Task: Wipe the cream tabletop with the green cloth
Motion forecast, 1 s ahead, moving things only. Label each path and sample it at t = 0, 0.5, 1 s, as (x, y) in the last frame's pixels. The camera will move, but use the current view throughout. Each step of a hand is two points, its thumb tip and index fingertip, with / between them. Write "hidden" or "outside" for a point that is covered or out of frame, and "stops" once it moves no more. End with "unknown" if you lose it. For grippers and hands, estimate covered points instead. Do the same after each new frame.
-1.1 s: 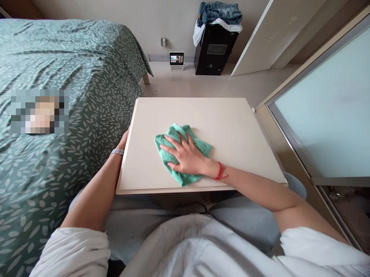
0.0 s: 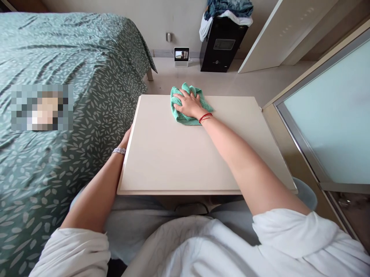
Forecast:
green cloth: (189, 105) (191, 115) (197, 175)
right hand: (173, 105)/(172, 95) (176, 115)/(175, 104) (177, 186)/(171, 163)

